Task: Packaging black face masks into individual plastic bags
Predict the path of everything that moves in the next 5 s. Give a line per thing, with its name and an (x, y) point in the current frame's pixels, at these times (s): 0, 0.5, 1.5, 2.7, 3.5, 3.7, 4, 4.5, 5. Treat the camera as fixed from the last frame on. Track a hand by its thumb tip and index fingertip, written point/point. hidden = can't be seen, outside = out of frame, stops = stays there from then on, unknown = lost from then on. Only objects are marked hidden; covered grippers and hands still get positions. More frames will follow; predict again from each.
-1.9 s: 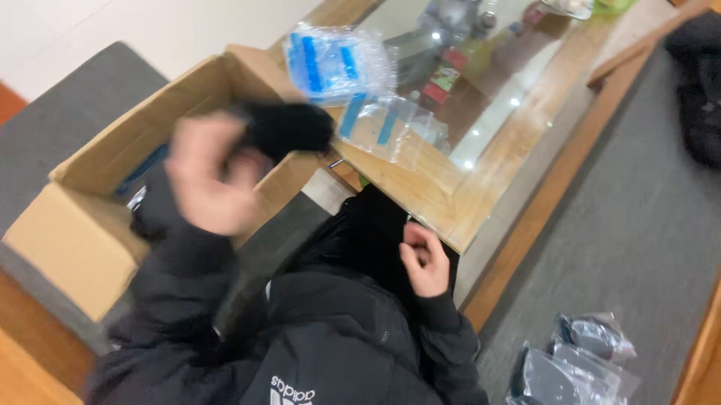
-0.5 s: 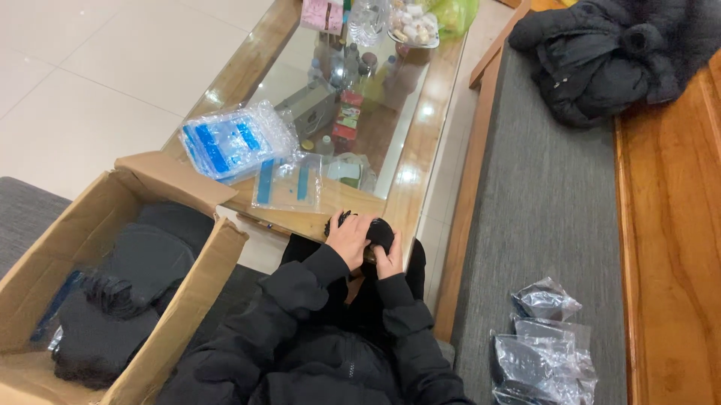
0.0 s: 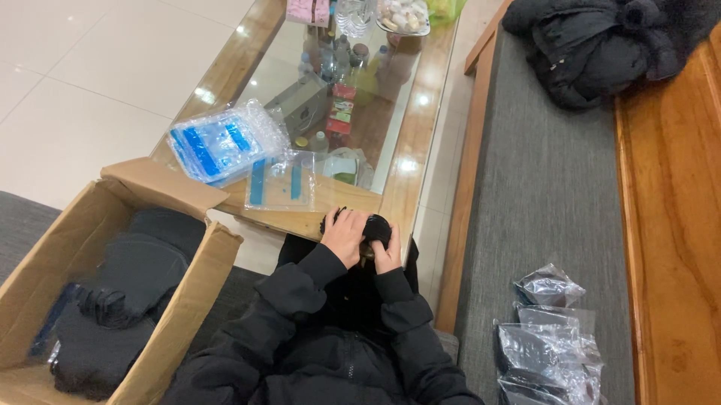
stack of black face masks: (368, 226) (365, 228) (334, 247) (325, 245) (319, 246) (315, 238) (317, 241) (319, 241) (324, 244)
black face mask: hidden hidden hidden hidden (346, 236) (375, 229) (377, 234) (379, 232) (381, 238)
left hand: (361, 233)/(372, 212) (361, 236)/(370, 218) (350, 257)/(338, 247) (341, 254)/(331, 244) (338, 249)/(325, 240) (327, 249)/(314, 246) (328, 250)/(318, 247) (330, 250)/(309, 251) (335, 249)/(327, 242)
right hand: (374, 241)/(377, 230) (371, 239)/(374, 225) (349, 259)/(370, 235) (345, 262)/(358, 251) (364, 252)/(368, 249) (388, 244)/(390, 243) (387, 246)/(407, 241) (380, 255)/(390, 243) (342, 265)/(356, 240)

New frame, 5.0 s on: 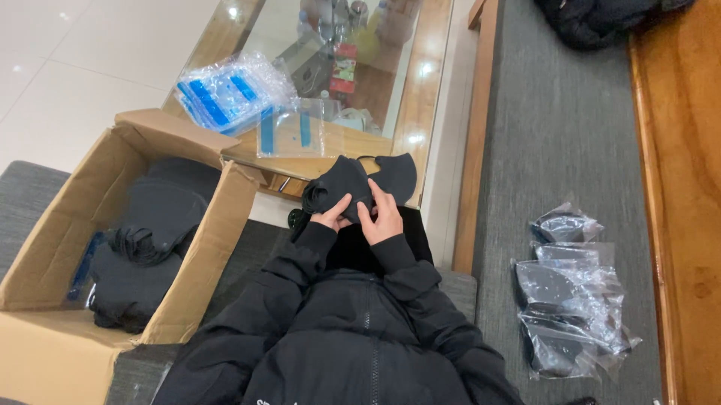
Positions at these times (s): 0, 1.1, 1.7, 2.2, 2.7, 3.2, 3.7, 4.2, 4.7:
black face mask: hidden hidden (384, 166) (394, 175) stops
left hand: (350, 192)/(342, 191) (354, 201)/(345, 195) (349, 200)/(340, 202) (346, 198)/(328, 201) (351, 202)/(329, 206) (357, 203)/(341, 203) (371, 214)/(355, 202) (369, 213)/(352, 199) (360, 205)/(342, 197)
right hand: (358, 205)/(370, 180) (361, 203)/(363, 197) (394, 189)/(399, 186) (405, 189)/(415, 181) (405, 191)/(416, 182) (367, 201)/(378, 181) (372, 190)/(378, 168) (367, 193)/(372, 189) (368, 203)/(370, 197)

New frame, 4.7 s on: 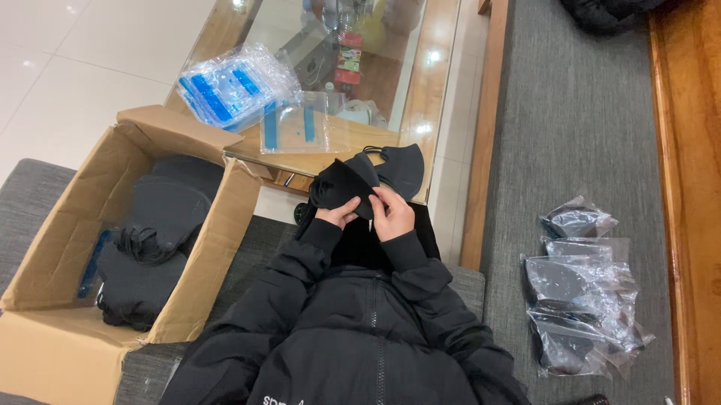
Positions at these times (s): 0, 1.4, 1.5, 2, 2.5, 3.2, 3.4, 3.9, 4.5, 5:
stack of black face masks: (339, 190) (351, 189) (351, 190) (352, 201) (343, 192) (339, 185) (338, 184) (344, 187) (352, 191) (352, 201)
black face mask: (360, 174) (405, 166) (405, 166) (405, 166) (405, 166) hidden hidden hidden hidden hidden
left hand: (365, 197)/(347, 190) (364, 202)/(358, 195) (365, 206)/(358, 197) (375, 215)/(365, 203) (365, 201)/(355, 189) (349, 191)/(351, 192) (351, 191)/(347, 194) (356, 195)/(348, 194) (370, 205)/(361, 197) (373, 216)/(362, 201)
right hand: (372, 195)/(374, 189) (370, 199)/(387, 175) (369, 201)/(387, 175) (379, 188)/(379, 172) (366, 200)/(369, 191) (408, 179)/(412, 176) (411, 181)/(416, 178) (409, 182)/(422, 177) (371, 198)/(388, 169) (380, 188)/(379, 184)

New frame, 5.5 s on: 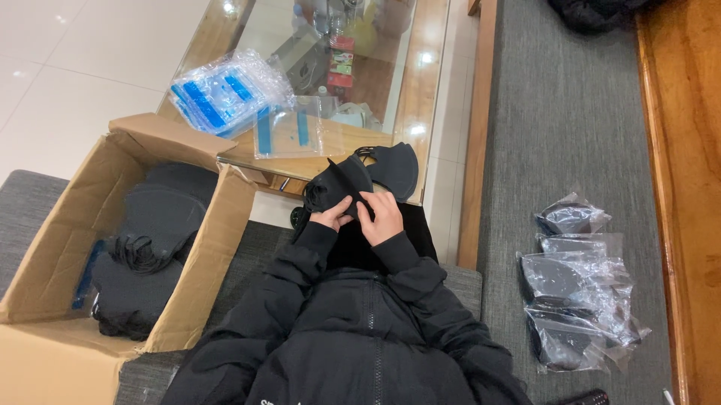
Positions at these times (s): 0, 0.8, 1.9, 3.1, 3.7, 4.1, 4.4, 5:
black face mask: hidden hidden hidden hidden (352, 177) (392, 161) stops
left hand: (356, 193)/(345, 191) (346, 194)/(345, 195) (359, 205)/(352, 206) (356, 196)/(349, 197) (358, 200)/(354, 201) (347, 191)/(341, 199) stops
right hand: (358, 201)/(359, 195) (405, 182)/(408, 179) (364, 197)/(378, 173) (359, 203)/(361, 195) (371, 192)/(369, 186) (403, 184)/(404, 182) (404, 184)/(409, 181) (396, 186)/(404, 176)

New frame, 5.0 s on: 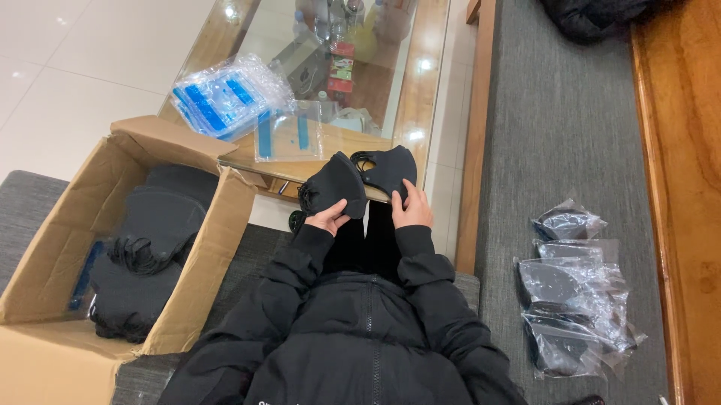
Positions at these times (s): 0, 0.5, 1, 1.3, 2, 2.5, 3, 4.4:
stack of black face masks: (335, 189) (342, 193) (346, 194) (349, 202) (346, 207) (337, 194) stops
black face mask: hidden hidden hidden hidden hidden hidden (354, 183) (391, 172)
left hand: (349, 200)/(345, 203) (353, 202)/(353, 209) (361, 209)/(352, 209) (370, 215)/(356, 207) (369, 218)/(358, 207) (356, 202)/(344, 198) (358, 209)/(339, 207) (348, 202)/(336, 209)
right hand: (396, 191)/(404, 181) (361, 200)/(379, 176) (361, 204)/(378, 176) (372, 197)/(383, 170) (370, 194)/(371, 191) (356, 207)/(355, 200) (370, 200)/(371, 193) (397, 191)/(407, 178)

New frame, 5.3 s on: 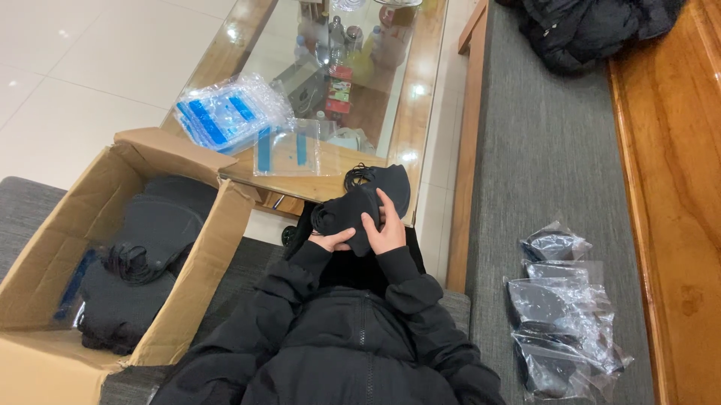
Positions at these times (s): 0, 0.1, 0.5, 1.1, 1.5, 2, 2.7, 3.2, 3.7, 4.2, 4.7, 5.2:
stack of black face masks: (346, 215) (347, 219) (344, 224) (334, 212) (331, 212) (323, 201) (326, 202) (333, 206) (341, 212) (345, 218) (345, 224) (329, 200)
black face mask: hidden hidden hidden hidden (348, 199) (384, 184) stops
left hand: (364, 233)/(351, 221) (363, 232)/(353, 221) (363, 238)/(351, 224) (356, 223)/(343, 214) (355, 221)/(345, 212) (338, 212)/(319, 214) (338, 209)/(334, 222) (340, 220)/(333, 214) (358, 229)/(346, 214) (361, 231)/(347, 218) (364, 240)/(347, 228) (345, 211)/(340, 202)
right hand: (366, 215)/(380, 190) (366, 213)/(379, 187) (367, 210)/(370, 198) (354, 222)/(358, 215) (358, 219)/(359, 214) (395, 202)/(396, 199) (393, 203)/(404, 193) (384, 202)/(391, 194) (363, 218)/(376, 193) (367, 215)/(377, 190) (367, 216)/(370, 191) (355, 203)/(358, 193)

